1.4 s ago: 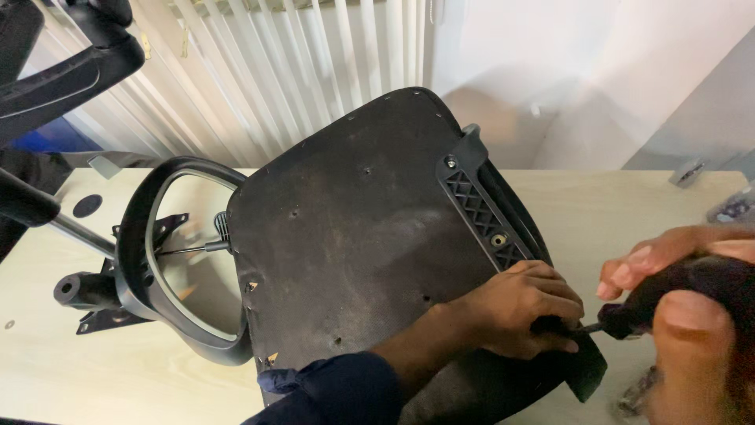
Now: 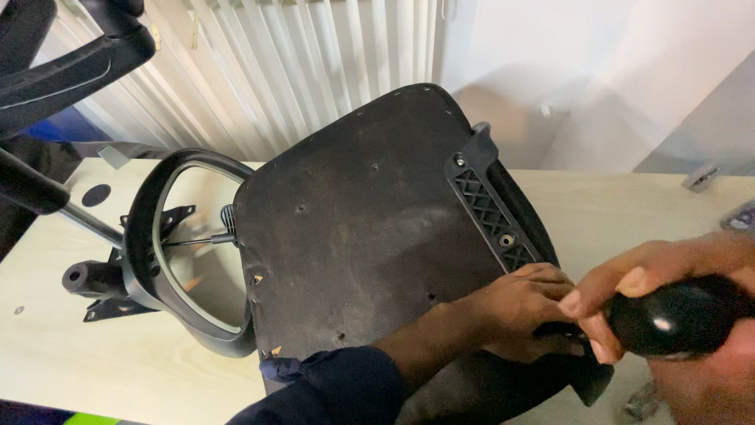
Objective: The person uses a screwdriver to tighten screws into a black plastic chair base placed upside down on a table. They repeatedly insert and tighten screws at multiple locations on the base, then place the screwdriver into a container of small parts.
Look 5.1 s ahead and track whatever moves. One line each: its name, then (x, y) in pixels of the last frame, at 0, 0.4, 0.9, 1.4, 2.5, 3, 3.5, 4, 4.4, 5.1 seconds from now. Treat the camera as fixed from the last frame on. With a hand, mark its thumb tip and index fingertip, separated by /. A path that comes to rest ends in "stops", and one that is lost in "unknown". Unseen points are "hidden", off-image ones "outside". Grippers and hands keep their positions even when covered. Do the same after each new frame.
black-handled screwdriver: (661, 319) (675, 313) (662, 328) (676, 330) (655, 325) (650, 345) (662, 362) (584, 417) (609, 385) (627, 421)
left hand: (574, 354)/(596, 327) (565, 347)/(588, 333) (565, 346)/(591, 333) (571, 351)/(590, 329) (572, 358)/(583, 336) (572, 357)/(592, 333) (565, 349)/(589, 330) (563, 337)/(589, 313) (561, 339)/(583, 314) (570, 340)/(594, 315)
right hand: (705, 340)/(629, 280) (684, 292)/(643, 242) (700, 325)/(634, 288) (706, 317)/(686, 271) (691, 300)/(655, 251) (673, 324)/(648, 287) (655, 331)/(686, 275) outside/(575, 369) (612, 383)/(579, 341) outside/(605, 378)

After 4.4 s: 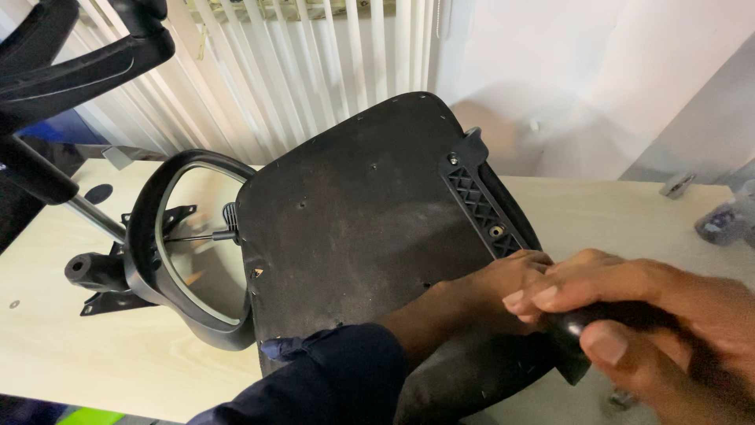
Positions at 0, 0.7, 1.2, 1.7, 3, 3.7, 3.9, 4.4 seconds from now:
black-handled screwdriver: (580, 325) (592, 345) (624, 298) (645, 280) (617, 319) (646, 335) (680, 330) (656, 299)
left hand: (546, 323)/(566, 300) (554, 322)/(575, 299) (563, 340)/(568, 314) (568, 340)/(566, 321) (555, 336)/(571, 311) (565, 343)/(575, 316) stops
right hand: (583, 321)/(556, 292) (572, 356)/(575, 310) (644, 274)/(602, 247) (640, 241)/(605, 249) (640, 295)/(626, 252) (663, 325)/(624, 300) (689, 309)/(652, 296) (662, 285)/(619, 277)

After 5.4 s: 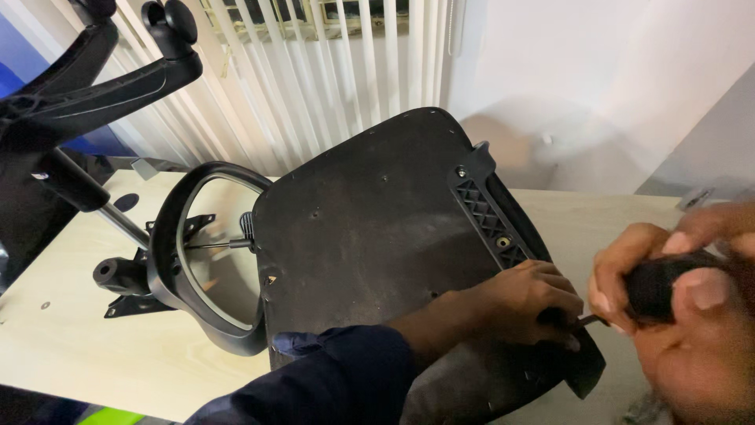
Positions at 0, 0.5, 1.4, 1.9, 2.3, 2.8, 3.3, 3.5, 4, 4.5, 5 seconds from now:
black-handled screwdriver: (649, 292) (631, 284) (674, 285) (634, 283) (641, 318) (631, 315) (673, 281) (668, 287) (659, 288) (668, 322) (629, 378)
left hand: (572, 348)/(577, 322) (572, 354)/(583, 325) (577, 353)/(576, 330) (575, 356)/(583, 325) (572, 344)/(585, 328) (546, 366)/(570, 310) (537, 335)/(556, 307) (536, 338)/(562, 308) (533, 334)/(549, 306) stops
right hand: (694, 271)/(666, 253) (704, 265)/(633, 267) (739, 244)/(675, 243) (712, 246)/(652, 239) (678, 282)/(674, 302) (682, 242)/(703, 301) (724, 267)/(690, 248) (704, 276)/(713, 255) (696, 283)/(681, 255) (657, 360)/(676, 287) (600, 400)/(611, 377)

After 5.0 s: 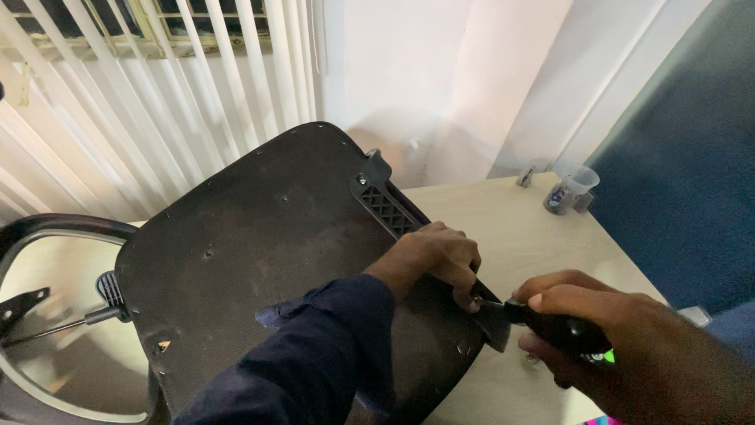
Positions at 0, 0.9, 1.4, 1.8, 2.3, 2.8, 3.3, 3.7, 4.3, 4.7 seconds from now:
black-handled screwdriver: (547, 325) (555, 259) (570, 253) (557, 251) (537, 242) (531, 266) (542, 253) (546, 256) (567, 235) (578, 252)
left hand: (464, 313)/(463, 285) (466, 314)/(461, 283) (467, 314)/(463, 284) (470, 315)/(464, 282) (470, 316)/(466, 283) (467, 313)/(466, 280) (470, 315)/(467, 284) (471, 315)/(468, 282) (452, 332)/(458, 282) (461, 336)/(452, 281)
right hand: (534, 351)/(534, 329) (554, 267)/(563, 219) (574, 276)/(568, 216) (543, 263)/(553, 222) (535, 252)/(536, 200) (513, 283)/(524, 249) (521, 272)/(516, 211) (520, 276)/(537, 241) (567, 258)/(561, 212) (562, 272)/(575, 233)

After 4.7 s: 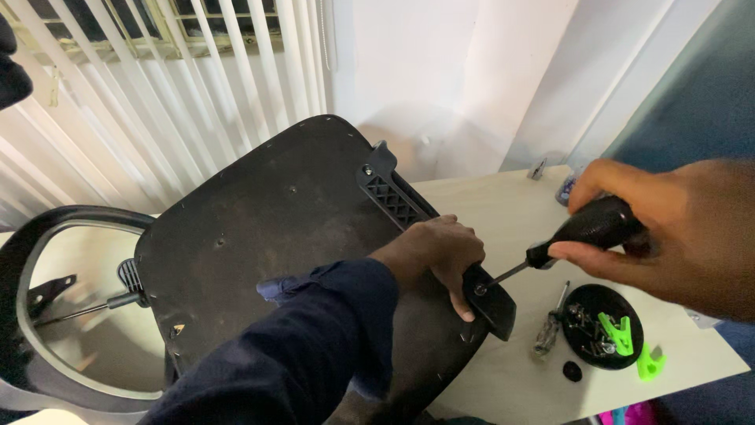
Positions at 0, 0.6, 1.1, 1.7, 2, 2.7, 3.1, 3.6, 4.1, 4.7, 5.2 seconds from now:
black-handled screwdriver: (572, 236) (571, 234) (545, 265) (549, 299) (551, 292) (570, 251) (529, 229) (538, 234) (542, 221) (570, 217) (560, 227)
left hand: (461, 324)/(455, 271) (478, 310)/(470, 274) (472, 311)/(468, 281) (473, 311)/(469, 281) (473, 311)/(468, 280) (476, 317)/(471, 284) (474, 312)/(468, 284) (474, 314)/(467, 281) (476, 312)/(468, 280) stops
right hand: (555, 256)/(570, 218) (580, 262)/(581, 210) (540, 301)/(526, 255) (523, 328)/(509, 284) (548, 322)/(538, 277) (537, 263)/(569, 229) (517, 248)/(512, 199) (509, 254)/(519, 213) (515, 229)/(523, 173) (555, 231)/(575, 186) (564, 252)/(565, 209)

